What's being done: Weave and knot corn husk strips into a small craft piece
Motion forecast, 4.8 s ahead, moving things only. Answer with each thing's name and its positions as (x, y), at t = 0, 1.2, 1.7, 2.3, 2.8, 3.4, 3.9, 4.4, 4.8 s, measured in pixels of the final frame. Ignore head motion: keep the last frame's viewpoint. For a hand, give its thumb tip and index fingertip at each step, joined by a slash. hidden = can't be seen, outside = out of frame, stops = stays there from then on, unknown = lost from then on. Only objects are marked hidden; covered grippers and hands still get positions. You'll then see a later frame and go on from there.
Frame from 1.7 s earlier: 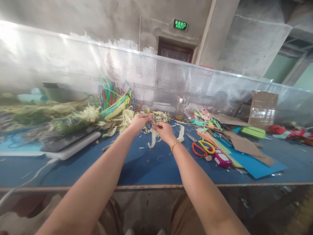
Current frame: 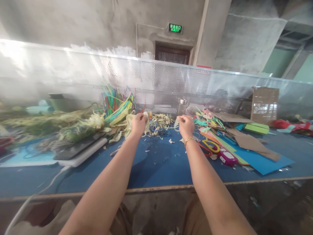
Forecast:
pale corn husk strip piece: (147, 120) (162, 129) (165, 129) (165, 124) (165, 126) (161, 135) (160, 134) (162, 131) (161, 131)
left hand: (148, 118)/(148, 119) (163, 126)/(163, 127) (165, 134)/(166, 137) (151, 127)/(153, 130) (145, 118)/(147, 116) (166, 126)/(168, 128) (164, 129)/(166, 129) (161, 127)/(163, 128) (164, 124)/(159, 128)
right hand: (179, 118)/(178, 119) (163, 124)/(163, 124) (170, 119)/(171, 120) (174, 117)/(175, 118) (172, 118)/(173, 119) (164, 123)/(165, 124) stops

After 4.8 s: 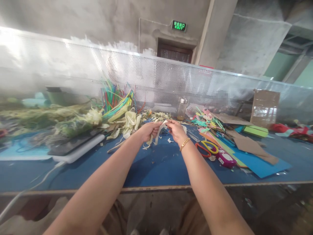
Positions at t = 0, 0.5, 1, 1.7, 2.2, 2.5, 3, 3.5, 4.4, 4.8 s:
pale corn husk strip piece: (160, 130) (160, 131) (164, 128) (158, 132) (159, 133) (161, 132) (164, 128) (168, 122) (163, 125) (170, 124)
left hand: (163, 123)/(158, 127) (165, 126)/(158, 128) (167, 130)/(159, 132) (162, 125)/(162, 128) (164, 127)/(165, 131) (165, 128)/(165, 131) (166, 130)/(166, 135) unknown
right hand: (165, 123)/(166, 122) (167, 119)/(166, 123) (169, 119)/(170, 120) (162, 124)/(163, 124) (161, 124)/(162, 124) (161, 123)/(163, 124) (169, 119)/(170, 120) (186, 114)/(186, 115) (168, 118)/(168, 118) (178, 115)/(179, 115)

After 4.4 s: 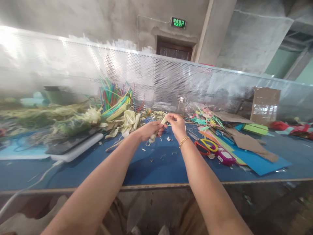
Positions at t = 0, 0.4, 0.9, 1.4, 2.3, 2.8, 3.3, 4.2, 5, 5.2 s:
pale corn husk strip piece: (162, 123) (169, 123) (171, 122) (170, 125) (171, 127) (171, 124) (170, 125) (162, 125) (170, 121) (170, 121)
left hand: (165, 126)/(166, 128) (165, 134)/(164, 135) (165, 134)/(162, 135) (164, 135)/(160, 134) (165, 135)/(165, 136) (165, 134)/(164, 136) (164, 137)/(162, 136) (167, 127)/(167, 129) (165, 126)/(164, 131) (166, 126)/(164, 132)
right hand: (167, 117)/(167, 117) (177, 113)/(177, 113) (182, 112)/(183, 113) (183, 116)/(184, 117) (184, 113)/(185, 114) (183, 111)/(184, 114) (182, 111)/(182, 114) (167, 116)/(168, 117) (178, 113)/(179, 114) (179, 113)/(179, 114)

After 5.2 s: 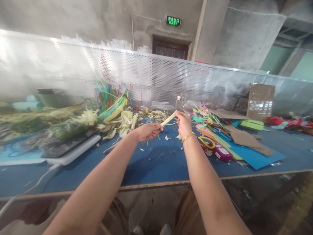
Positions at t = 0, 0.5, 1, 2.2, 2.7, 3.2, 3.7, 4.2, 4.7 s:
pale corn husk strip piece: (168, 120) (169, 121) (168, 121) (160, 126) (163, 126) (160, 126) (156, 129) (157, 126) (157, 125)
right hand: (176, 111)/(177, 112) (179, 111)/(180, 112) (180, 109)/(180, 110) (158, 121)/(158, 121) (158, 120)/(158, 122) (175, 118)/(176, 113) (157, 128)/(153, 125) (162, 125)/(161, 128) (160, 126)/(160, 128)

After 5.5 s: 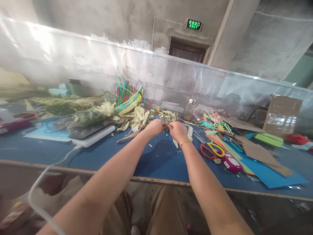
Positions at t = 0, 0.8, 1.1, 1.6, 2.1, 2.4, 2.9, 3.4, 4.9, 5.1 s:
pale corn husk strip piece: (169, 128) (171, 132) (171, 136) (162, 124) (150, 111) (140, 108) (147, 106) (164, 125) stops
left hand: (166, 127)/(164, 131) (165, 128)/(165, 131) (163, 125)/(163, 128) (163, 122)/(163, 123) (149, 108)/(149, 109) (146, 106)/(146, 108) (150, 107)/(150, 107) unknown
right hand: (169, 127)/(169, 129) (170, 127)/(169, 129) (167, 127)/(166, 129) (184, 116)/(183, 117) (173, 121)/(173, 122) (163, 131)/(162, 132) (164, 126)/(164, 127) (166, 122)/(166, 124) stops

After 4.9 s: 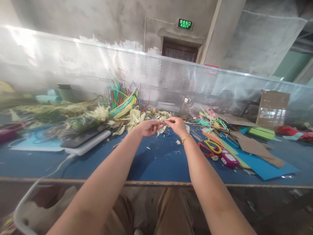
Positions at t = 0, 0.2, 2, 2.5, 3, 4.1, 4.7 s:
pale corn husk strip piece: (163, 126) (162, 126) (144, 115) (141, 113) (141, 112) (150, 116) (157, 122)
red and yellow handled scissors: (207, 147) (207, 147) (207, 147) (203, 146) (202, 138) (193, 140) (203, 148)
left hand: (160, 123)/(161, 121) (160, 123)/(161, 122) (144, 113)/(145, 114) (142, 111)/(143, 112) (143, 111)/(143, 112) (150, 113)/(149, 114) (157, 118)/(155, 121)
right hand: (165, 122)/(164, 123) (164, 122)/(163, 124) (174, 126)/(177, 123) (208, 146)/(206, 143) (197, 139)/(196, 135) (191, 139)/(195, 140) (156, 119)/(159, 123)

